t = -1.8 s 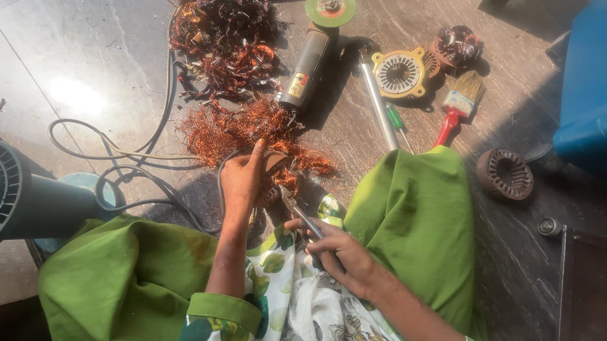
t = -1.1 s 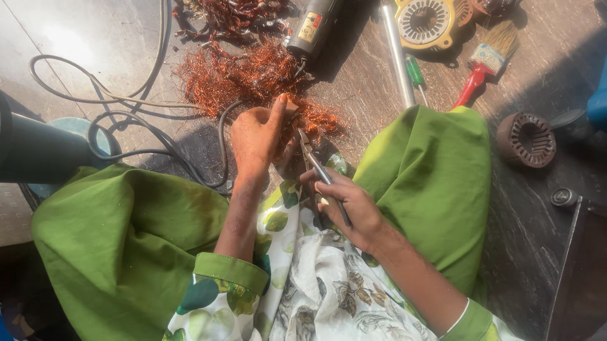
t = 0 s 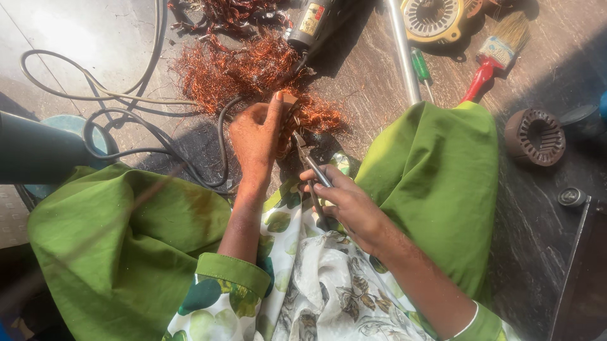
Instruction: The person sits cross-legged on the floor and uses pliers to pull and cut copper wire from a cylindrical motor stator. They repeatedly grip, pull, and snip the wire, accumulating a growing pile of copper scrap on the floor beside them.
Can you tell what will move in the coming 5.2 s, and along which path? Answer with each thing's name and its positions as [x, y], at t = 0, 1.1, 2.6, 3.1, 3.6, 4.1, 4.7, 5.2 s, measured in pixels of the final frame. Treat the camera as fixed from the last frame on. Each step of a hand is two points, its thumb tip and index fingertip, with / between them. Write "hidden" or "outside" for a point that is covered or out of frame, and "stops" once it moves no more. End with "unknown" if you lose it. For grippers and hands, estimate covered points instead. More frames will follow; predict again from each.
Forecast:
metal cutting pliers: [310, 164] [313, 149] [295, 178] [315, 176] [308, 170] [307, 166] [312, 167] [315, 175]
left hand: [279, 95]/[278, 109] [289, 97]/[275, 107] [278, 100]/[275, 113] [288, 102]/[276, 126] [273, 100]/[277, 121] [275, 103]/[277, 125] [287, 104]/[281, 126] [299, 108]/[284, 126]
right hand: [317, 187]/[304, 182] [321, 160]/[315, 167] [296, 197]/[293, 196] [326, 202]/[331, 184] [320, 224]/[313, 203] [330, 197]/[297, 173] [340, 171]/[309, 170] [327, 183]/[321, 191]

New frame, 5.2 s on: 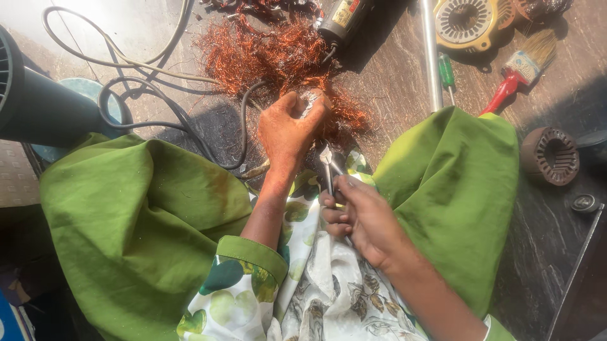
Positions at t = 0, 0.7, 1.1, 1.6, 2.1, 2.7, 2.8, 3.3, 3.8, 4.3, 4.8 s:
metal cutting pliers: [331, 170] [323, 179] [360, 188] [319, 173] [318, 168] [319, 160] [320, 159] [318, 172] [384, 193] [383, 136] [320, 163]
rusty motor stator with copper windings: [311, 112] [315, 127] [275, 100] [302, 111] [301, 110] [301, 112] [301, 113] [301, 123] [263, 97] [281, 104] [296, 110]
piece of white binding string: hidden hidden hidden hidden hidden hidden hidden hidden [334, 130] [345, 52] [307, 63]
left hand: [322, 100]/[303, 117] [296, 96]/[300, 111] [258, 74]/[262, 87] [296, 85]/[289, 94] [295, 86]/[290, 97] [294, 87]/[289, 96] [293, 89]/[290, 102] [283, 90]/[282, 106] [239, 72]/[246, 83] [269, 75]/[266, 86] [288, 81]/[293, 100]
right hand: [342, 179]/[335, 186] [325, 208]/[325, 215] [358, 214]/[352, 221] [335, 201]/[311, 179] [336, 185]/[306, 173] [345, 171]/[313, 161] [349, 167]/[315, 159] [332, 189]/[327, 200] [386, 226]/[375, 233] [393, 164]/[372, 156] [339, 180]/[314, 178]

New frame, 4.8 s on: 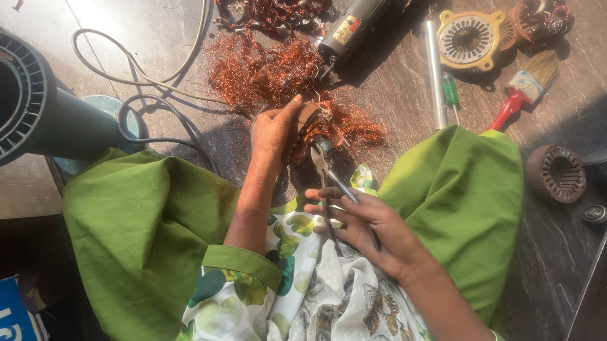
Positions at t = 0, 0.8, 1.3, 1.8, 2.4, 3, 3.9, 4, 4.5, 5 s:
metal cutting pliers: [327, 178] [333, 187] [323, 179] [322, 178] [323, 175] [325, 190] [323, 191] [318, 203] [320, 188] [323, 198]
rusty motor stator with copper windings: [303, 126] [318, 128] [305, 124] [307, 123] [310, 123] [314, 133] stops
left hand: [297, 98]/[301, 116] [313, 100]/[308, 119] [294, 93]/[298, 121] [298, 93]/[299, 123] [306, 101]/[302, 119] [302, 104]/[304, 118] [300, 107]/[299, 129] [296, 107]/[296, 130] [298, 106]/[300, 129] [294, 104]/[299, 125]
right hand: [346, 195]/[321, 193] [337, 183]/[320, 189] [339, 219]/[312, 188] [343, 217]/[317, 185] [349, 215]/[341, 196] [347, 228]/[338, 227] [342, 233]/[331, 214] [339, 246]/[319, 226] [350, 234]/[316, 201] [343, 248]/[329, 240]

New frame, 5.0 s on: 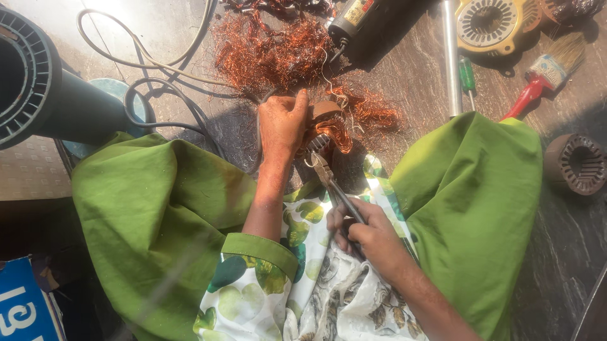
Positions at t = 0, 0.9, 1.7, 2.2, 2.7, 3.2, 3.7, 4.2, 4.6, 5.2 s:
metal cutting pliers: [332, 186] [381, 168] [351, 178] [354, 177] [356, 178] [348, 172] [335, 175] [382, 154] [373, 154] [326, 173]
rusty motor stator with copper windings: [322, 121] [332, 127] [337, 132] [339, 133] [343, 134] [331, 136] [327, 139] [311, 121] stops
tuft of copper wire: hidden hidden hidden hidden hidden [340, 151] [340, 156] [376, 108] [372, 111] hidden
left hand: [304, 89]/[309, 111] [322, 93]/[324, 113] [333, 108]/[326, 120] [340, 112]/[333, 118] [341, 120]/[334, 123] [324, 113]/[323, 122] [311, 104]/[306, 118] [295, 91]/[293, 101] [296, 91]/[300, 105] [303, 91]/[302, 99]
right hand: [351, 236]/[337, 228] [385, 240]/[373, 209] [380, 190]/[341, 181] [382, 184]/[358, 182] [372, 170]/[360, 181] [348, 199]/[343, 181] [343, 204]/[341, 174] [379, 183]/[389, 158] [378, 178]/[365, 167] [349, 197]/[324, 188]

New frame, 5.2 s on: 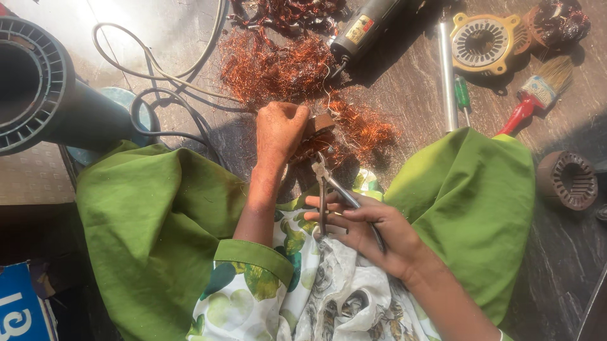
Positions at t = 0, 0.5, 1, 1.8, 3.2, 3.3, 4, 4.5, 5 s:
metal cutting pliers: [326, 185] [337, 177] [340, 174] [357, 182] [360, 185] [358, 190] [359, 179] [366, 182] [369, 190]
rusty motor stator with copper windings: [314, 134] [315, 136] [316, 137] [326, 151] [333, 142] [332, 142] [340, 147] [341, 145] [311, 141]
left hand: [305, 105]/[304, 112] [307, 109]/[308, 115] [308, 110]/[308, 119] [327, 125]/[322, 127] [319, 112]/[317, 139] [319, 113]/[316, 138] [333, 120]/[330, 139] [342, 127]/[336, 139] [298, 106]/[297, 129]
right hand: [348, 209]/[324, 200] [356, 198]/[334, 189] [363, 195]/[341, 187] [359, 191]/[359, 193] [376, 210]/[357, 195] [375, 214]/[350, 201] [385, 183]/[356, 177] [373, 171]/[369, 185] [365, 199]/[371, 220]

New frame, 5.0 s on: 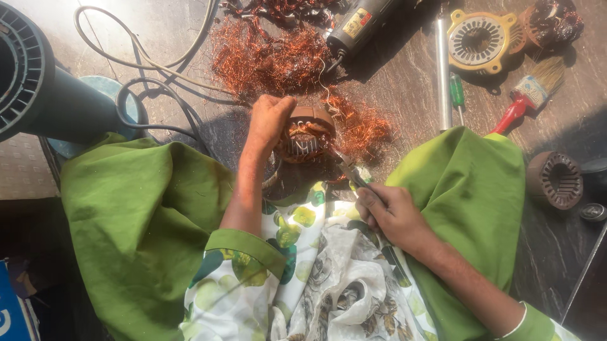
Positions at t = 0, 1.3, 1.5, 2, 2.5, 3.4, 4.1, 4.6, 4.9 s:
metal cutting pliers: [362, 186] [357, 162] [341, 165] [344, 179] [345, 176] [350, 180] [370, 162] [380, 158] [349, 172]
rusty motor stator with copper windings: [305, 134] [305, 123] [304, 127] [313, 133] [315, 137] [319, 143] [303, 131] [307, 136] [310, 138]
tuft of copper wire: hidden hidden hidden [322, 136] [324, 143] [330, 150] [351, 110] [359, 114] hidden
left hand: [293, 98]/[291, 122] [285, 82]/[292, 109] [290, 84]/[292, 114] [302, 93]/[301, 120] [308, 101]/[301, 127] [315, 110]/[301, 131] [286, 91]/[286, 115] [292, 98]/[293, 124] [300, 99]/[291, 127]
right hand: [359, 194]/[364, 215] [367, 197]/[346, 171] [358, 196]/[334, 173] [367, 214]/[338, 195] [367, 188]/[339, 187] [363, 186]/[351, 207] [370, 196]/[363, 205] [382, 187]/[365, 169] [373, 193]/[345, 182]

